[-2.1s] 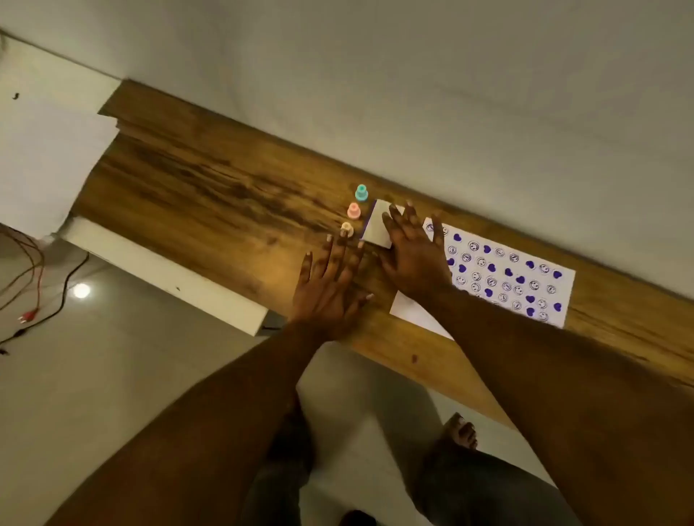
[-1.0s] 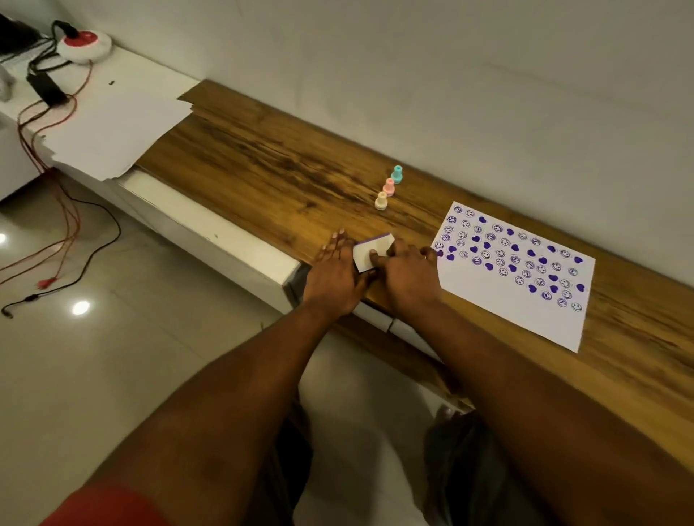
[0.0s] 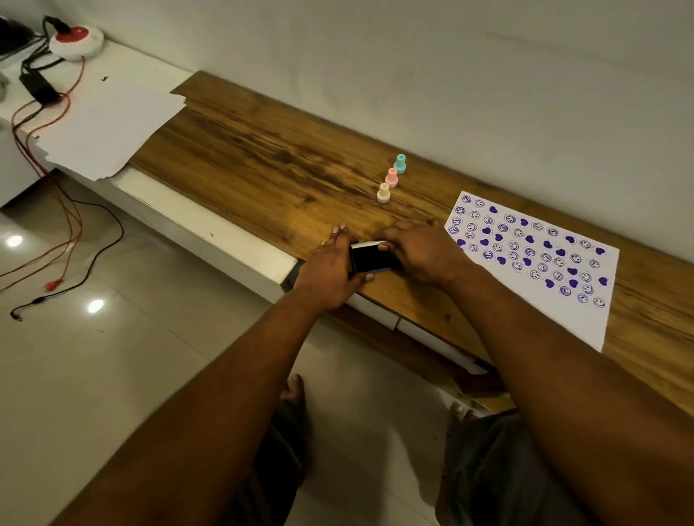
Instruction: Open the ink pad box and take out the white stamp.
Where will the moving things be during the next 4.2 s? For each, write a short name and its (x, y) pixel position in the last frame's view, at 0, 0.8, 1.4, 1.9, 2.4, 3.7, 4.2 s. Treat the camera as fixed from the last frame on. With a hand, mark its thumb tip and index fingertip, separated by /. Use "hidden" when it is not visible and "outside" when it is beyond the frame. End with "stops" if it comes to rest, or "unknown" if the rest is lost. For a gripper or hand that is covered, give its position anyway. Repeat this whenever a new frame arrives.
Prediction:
purple ink pad box with white lid: (372, 257) (374, 239) (374, 239) (369, 245) stops
white stamp: (383, 193) (383, 193) (383, 193) (383, 193) (378, 192) (346, 213) (348, 218)
left hand: (371, 274)/(352, 234) (373, 274)/(346, 225) (373, 273)/(346, 226) (370, 276)/(347, 228) (358, 268)/(333, 219) (344, 219)/(337, 200) (345, 231)/(338, 209)
right hand: (384, 246)/(375, 236) (380, 216)/(382, 207) (385, 218)/(378, 202) (393, 198)/(393, 182) (378, 191)/(375, 183) (340, 205)/(355, 215) (343, 215)/(359, 219)

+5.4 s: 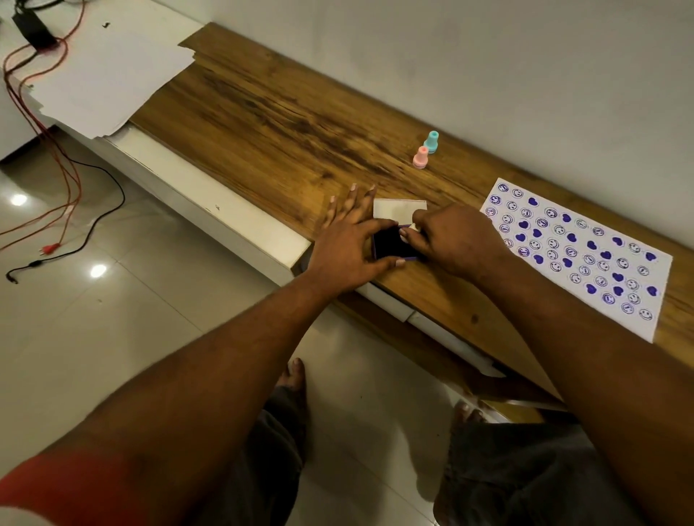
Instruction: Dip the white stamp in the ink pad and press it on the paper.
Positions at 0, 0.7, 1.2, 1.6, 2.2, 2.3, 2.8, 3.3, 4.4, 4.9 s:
white stamp: (413, 228) hidden hidden (520, 230) (525, 239) (525, 242) hidden hidden (383, 201) (354, 217)
left hand: (402, 256)/(392, 217) (398, 255)/(392, 217) (402, 256)/(394, 218) (414, 252)/(396, 202) (500, 307)/(502, 266) (500, 307)/(502, 267) (502, 303)/(502, 269) (505, 305)/(502, 271) (360, 227)/(347, 205) (356, 229)/(346, 210)
right hand: (403, 225)/(421, 227) (402, 245)/(413, 229) (399, 248)/(412, 231) (532, 219)/(517, 238) (521, 232)/(534, 257) (511, 236)/(526, 255) (506, 242)/(522, 251) (508, 252)/(514, 247) (382, 204)/(382, 190) (359, 213)/(354, 203)

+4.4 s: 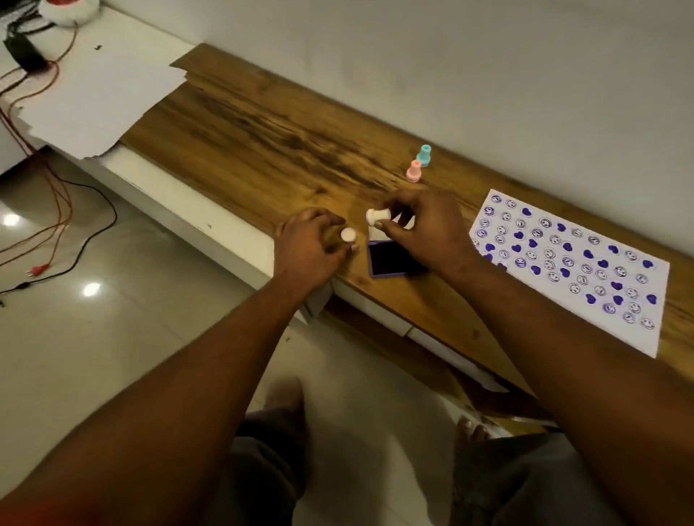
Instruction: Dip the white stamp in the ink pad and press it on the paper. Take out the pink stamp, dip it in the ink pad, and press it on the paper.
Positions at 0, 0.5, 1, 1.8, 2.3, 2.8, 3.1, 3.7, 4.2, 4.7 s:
white stamp: (378, 217) (342, 233) (336, 234) (349, 226) stops
pink stamp: (413, 171) (413, 171) (413, 171) (413, 176) (409, 203) (411, 239) (395, 246) (403, 245) (407, 247) (410, 247)
pink stamp cap: hidden hidden hidden hidden (398, 210) (401, 244) (388, 251) (348, 260) (348, 258) (345, 247)
left hand: (356, 243)/(342, 221) (352, 245)/(341, 226) (348, 244)/(341, 227) (362, 237)/(336, 203) (405, 219)/(388, 203) (406, 252)/(397, 238) (392, 257)/(387, 239) (357, 265)/(347, 243) (361, 261)/(347, 238) (360, 248)/(342, 223)
right hand: (377, 220)/(378, 205) (354, 229)/(349, 219) (349, 234)/(337, 217) (417, 170)/(423, 170) (403, 199)/(407, 199) (407, 237)/(418, 247) (392, 242)/(410, 253) (398, 244)/(411, 253) (400, 246)/(420, 255) (403, 246)/(422, 254)

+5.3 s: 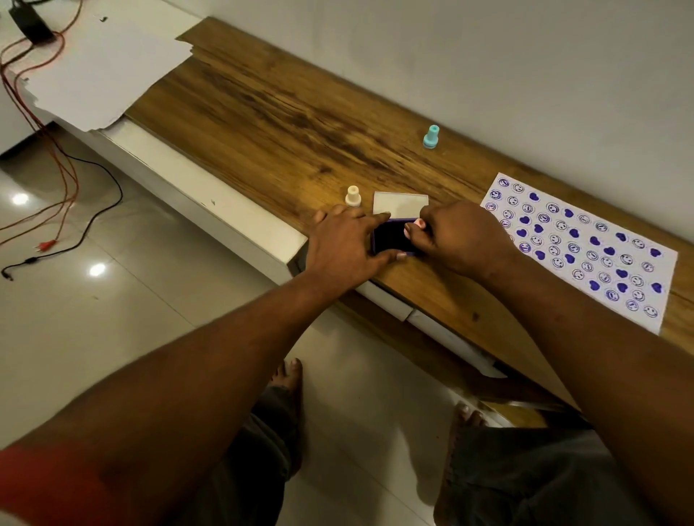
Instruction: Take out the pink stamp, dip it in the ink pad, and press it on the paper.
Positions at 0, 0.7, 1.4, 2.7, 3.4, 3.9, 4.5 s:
purple ink pad box with white lid: (398, 222) (401, 225) (402, 227) (399, 219) (413, 218) stops
pink stamp: (416, 226) (419, 223) (421, 225) hidden (541, 252) (551, 230) hidden
left hand: (403, 248)/(383, 208) (400, 248)/(389, 207) (399, 252)/(389, 212) (392, 247)/(387, 211) (491, 258)/(471, 211) (534, 280)/(510, 234) (526, 276)/(512, 231)
right hand: (408, 220)/(427, 228) (411, 219)/(429, 225) (412, 221)/(431, 228) (396, 234)/(411, 230) (542, 241)/(558, 275) (542, 222)/(558, 239) (527, 263)/(543, 257)

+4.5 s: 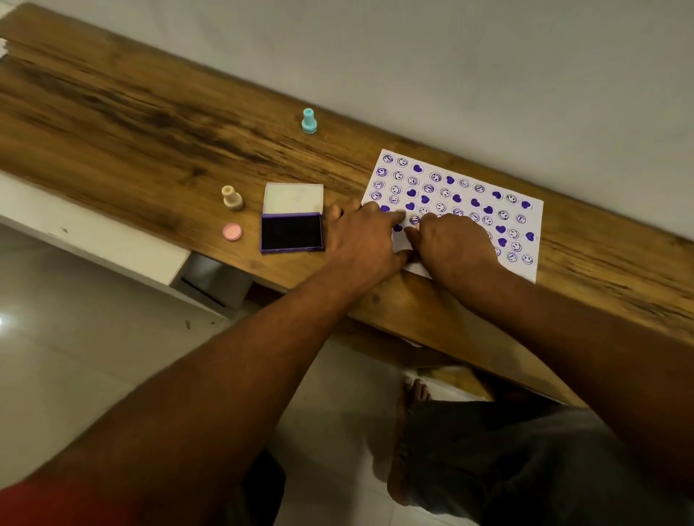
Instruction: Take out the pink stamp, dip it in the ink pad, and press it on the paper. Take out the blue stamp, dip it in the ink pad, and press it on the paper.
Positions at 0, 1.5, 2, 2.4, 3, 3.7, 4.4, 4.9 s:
pink stamp: hidden (359, 173) (245, 215) (236, 222) (236, 223) (228, 208) (208, 198) (209, 200)
blue stamp: (309, 120) (309, 120) (309, 120) (309, 120) (309, 120) (309, 120) (289, 158) (281, 216)
pink stamp cap: (232, 231) hidden (229, 231) (227, 231) (227, 231) (217, 214) hidden hidden
blue stamp cap: hidden hidden hidden hidden hidden hidden (278, 164) (271, 223)
left hand: (417, 248)/(399, 206) (335, 214)/(310, 189) (236, 239)/(221, 217) (229, 235)/(226, 221) (225, 237)/(225, 221) (221, 211)/(208, 199) (217, 199)/(192, 181) (275, 228)/(268, 206)
right hand: (417, 235)/(431, 226) (354, 176)/(362, 166) (240, 218)/(232, 199) (222, 223)/(221, 207) (220, 221)/(223, 212) (288, 133)/(310, 107) (273, 158)/(290, 154) (272, 205)/(288, 214)

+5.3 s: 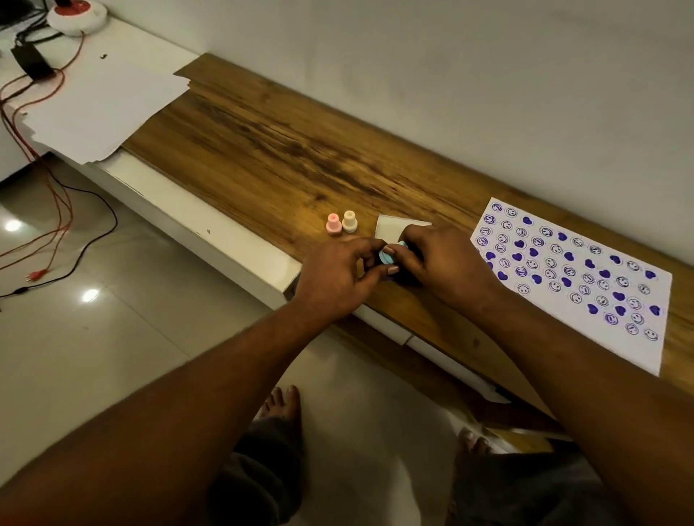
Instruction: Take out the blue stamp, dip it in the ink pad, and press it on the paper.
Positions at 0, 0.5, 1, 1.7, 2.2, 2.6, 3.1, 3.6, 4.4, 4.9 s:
blue stamp: (393, 253) (409, 235) (412, 238) (427, 244) (421, 179) (477, 215) (537, 255) (589, 289) (595, 251) hidden
blue stamp cap: (385, 256) (350, 254) (348, 252) hidden hidden hidden hidden (352, 254) stops
left hand: (392, 263)/(384, 241) (357, 259)/(348, 239) (358, 254)/(344, 230) (407, 268)/(394, 226) (405, 267)/(390, 229) (395, 262)/(388, 230) (400, 266)/(388, 233) (506, 288)/(481, 240) (555, 320)/(529, 261) (535, 307)/(528, 262)
right hand: (389, 244)/(406, 256) (404, 231)/(415, 231) (406, 232)/(418, 235) (415, 237)/(430, 243) (407, 164)/(437, 186) (406, 261)/(414, 253) (407, 257)/(415, 249) (601, 274)/(577, 299) (584, 239)/(605, 262) (544, 297)/(560, 290)

